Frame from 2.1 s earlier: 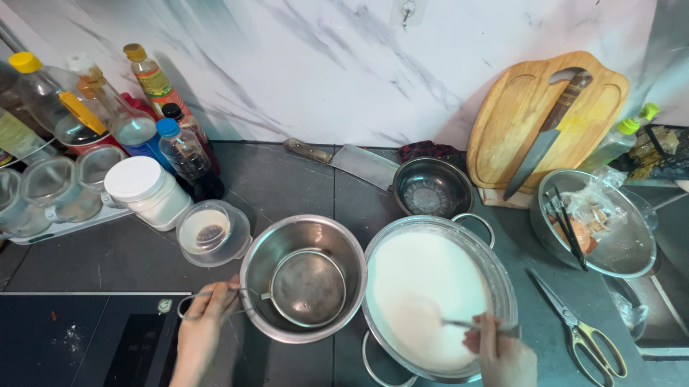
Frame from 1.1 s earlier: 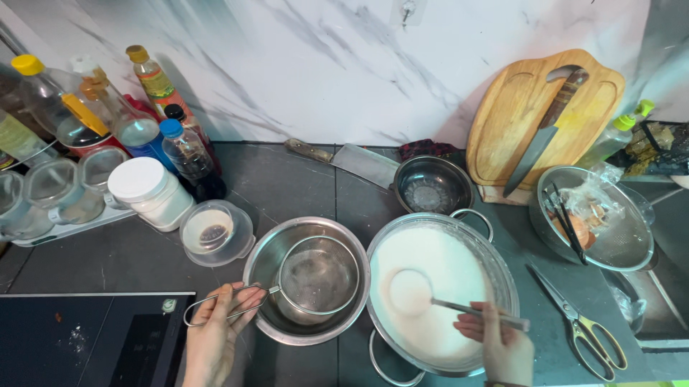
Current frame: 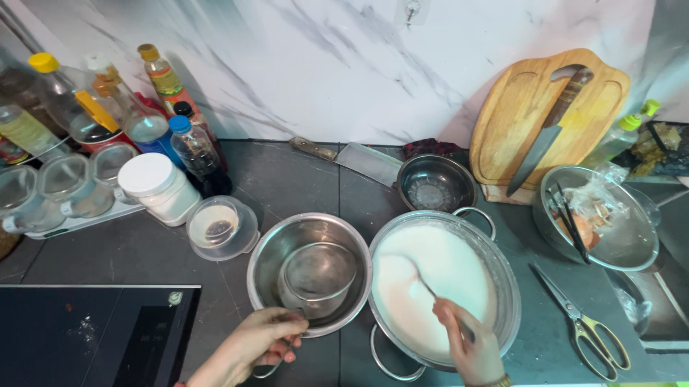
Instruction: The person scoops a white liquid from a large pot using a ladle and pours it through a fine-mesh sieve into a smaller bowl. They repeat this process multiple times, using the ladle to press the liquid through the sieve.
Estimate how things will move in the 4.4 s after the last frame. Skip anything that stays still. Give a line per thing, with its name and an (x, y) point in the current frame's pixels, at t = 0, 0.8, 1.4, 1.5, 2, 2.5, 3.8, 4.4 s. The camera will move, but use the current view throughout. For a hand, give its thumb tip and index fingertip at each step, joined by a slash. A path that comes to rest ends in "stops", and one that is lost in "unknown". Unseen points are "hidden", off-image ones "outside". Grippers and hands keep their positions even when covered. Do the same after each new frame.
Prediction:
metal ladle: (423, 283) (484, 268) (447, 246) (442, 246) (413, 295) (453, 336) (344, 262) (341, 272)
left hand: (310, 321)/(306, 321) (313, 323)/(297, 324) (310, 327)/(294, 325) (307, 324)/(293, 325) (308, 325)/(294, 326) (309, 326)/(296, 324) (303, 348)/(295, 338) (311, 324)/(309, 327)
right hand: (445, 315)/(437, 303) (485, 303)/(484, 285) (447, 280)/(443, 262) (442, 283)/(439, 264) (436, 345)/(421, 327) (511, 336)/(488, 345) (386, 287)/(374, 275) (383, 259)/(368, 268)

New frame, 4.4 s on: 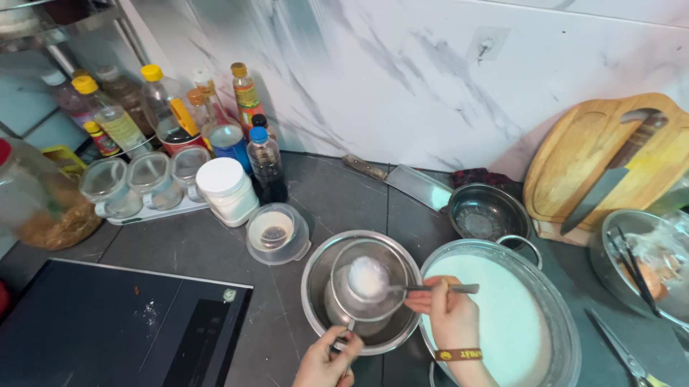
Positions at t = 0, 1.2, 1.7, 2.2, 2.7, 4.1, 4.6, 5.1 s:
fine-mesh metal sieve: (361, 301) (359, 290) (365, 291) (363, 287) (359, 288) (363, 263) (355, 276) (356, 290)
metal ladle: (394, 288) (389, 296) (386, 278) (401, 274) (394, 289) (394, 244) (400, 281) (380, 280)
left hand: (360, 337)/(357, 340) (349, 328)/(349, 317) (353, 333)/(356, 323) (348, 333)/(351, 320) (344, 325)/(346, 314) (338, 301)/(340, 293) (335, 325)/(338, 309) (336, 326)/(337, 316)
right hand: (439, 280)/(421, 288) (433, 274)/(411, 291) (428, 251)/(405, 273) (438, 265)/(426, 275) (432, 271)/(418, 285) (427, 211)/(413, 228) (442, 246)/(422, 259) (432, 276)/(411, 286)

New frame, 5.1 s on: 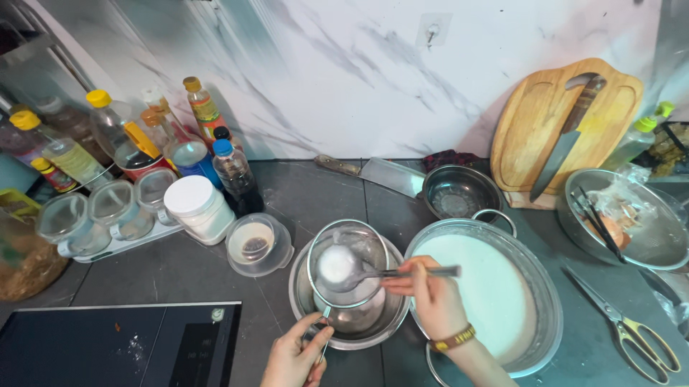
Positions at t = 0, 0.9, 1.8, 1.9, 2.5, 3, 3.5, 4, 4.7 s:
fine-mesh metal sieve: (344, 288) (364, 274) (356, 284) (355, 281) (342, 275) (352, 284) (361, 288) stops
metal ladle: (366, 274) (395, 264) (392, 266) (376, 270) (371, 272) (443, 271) (483, 260) (449, 290) (519, 345)
left hand: (330, 327)/(330, 317) (361, 323)/(361, 316) (355, 333)/(355, 321) (353, 323)/(355, 318) (337, 319)/(335, 309) (339, 334)/(341, 331) (349, 337)/(352, 332) (350, 338)/(354, 335) (348, 331)/(348, 327)
right hand: (415, 262)/(396, 275) (438, 332)/(408, 319) (420, 279)/(405, 279) (409, 275)/(397, 280) (403, 288)/(392, 289) (508, 281)/(488, 272) (503, 281)/(493, 275) (481, 315)/(465, 310) (583, 361)/(562, 363)

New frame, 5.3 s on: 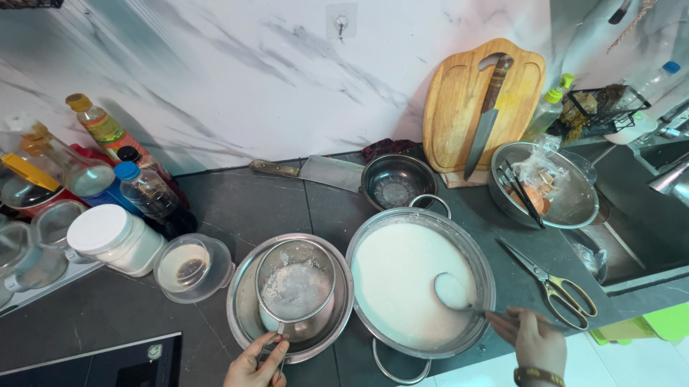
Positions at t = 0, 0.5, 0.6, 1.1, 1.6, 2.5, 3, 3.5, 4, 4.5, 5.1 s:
fine-mesh metal sieve: (294, 288) (290, 289) (290, 290) (292, 296) (298, 295) (297, 297) (296, 305) (296, 296) (286, 290) (281, 283) (284, 290)
metal ladle: (470, 307) (458, 262) (451, 254) (397, 257) (391, 291) (323, 274) (317, 291) (324, 283) (302, 278) (314, 257) (313, 260)
left hand: (287, 341)/(288, 336) (283, 343)/(282, 338) (283, 344)/(283, 341) (285, 351)/(289, 347) (291, 348)/(293, 343) (293, 348)/(295, 344) (297, 347)/(299, 336) (293, 344)/(298, 334) (283, 335)/(286, 325) (273, 333)/(282, 324) (273, 340)/(281, 334)
right hand: (520, 314)/(501, 314) (489, 255)/(472, 260) (478, 245)/(460, 251) (427, 252)/(414, 261) (429, 286)/(416, 292) (360, 329)/(344, 307) (346, 284)/(339, 297) (360, 265)/(351, 275) (331, 255)/(323, 265) (332, 227)/(334, 260) (327, 239)/(326, 251)

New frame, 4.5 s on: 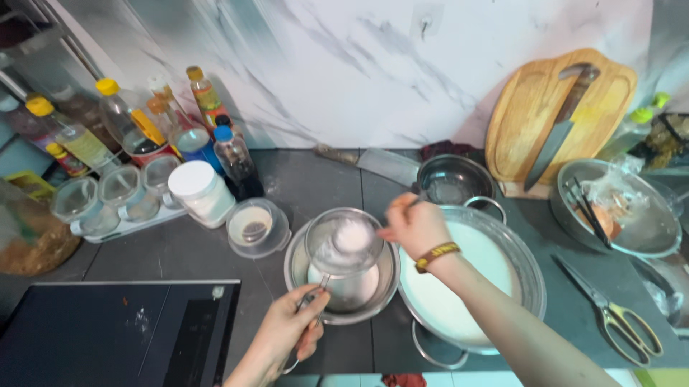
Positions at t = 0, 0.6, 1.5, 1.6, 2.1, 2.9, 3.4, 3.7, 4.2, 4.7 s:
fine-mesh metal sieve: (339, 252) (341, 258) (347, 273) (342, 275) (342, 269) (344, 270) (343, 273) (341, 274) (344, 270) (342, 265)
metal ladle: (372, 232) (372, 234) (379, 252) (370, 267) (372, 249) (382, 254) (382, 273) (378, 270) (376, 268) (376, 246)
left hand: (328, 292)/(334, 289) (327, 299)/(332, 297) (338, 316)/(340, 311) (333, 314)/(330, 305) (333, 314)/(332, 306) (337, 315)/(334, 303) (336, 317)/(335, 310) (332, 320)/(333, 312) (335, 314)/(336, 307) (335, 308)/(337, 306)
right hand: (393, 208)/(391, 238) (388, 217)/(384, 229) (400, 233)/(391, 252) (396, 240)/(388, 252) (396, 271)/(378, 261) (414, 246)/(404, 256) (409, 250)/(398, 265) (401, 255)/(393, 275) (396, 251)/(388, 265) (422, 247)/(409, 257)

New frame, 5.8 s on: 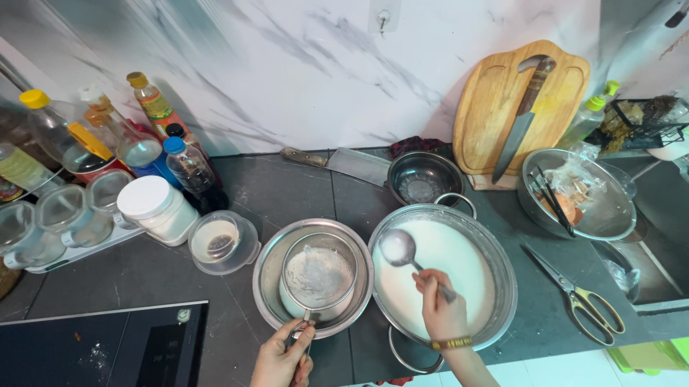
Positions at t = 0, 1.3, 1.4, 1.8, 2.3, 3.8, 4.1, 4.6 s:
metal ladle: (415, 263) (399, 265) (372, 266) (344, 272) (341, 257) (334, 269) (335, 270) (347, 265)
right hand: (431, 278)/(420, 279) (449, 263)/(431, 272) (413, 273)/(395, 280) (377, 277)/(362, 285) (371, 246)/(361, 256) (361, 261)/(350, 272) (360, 258)/(351, 270) (371, 278)/(353, 276)

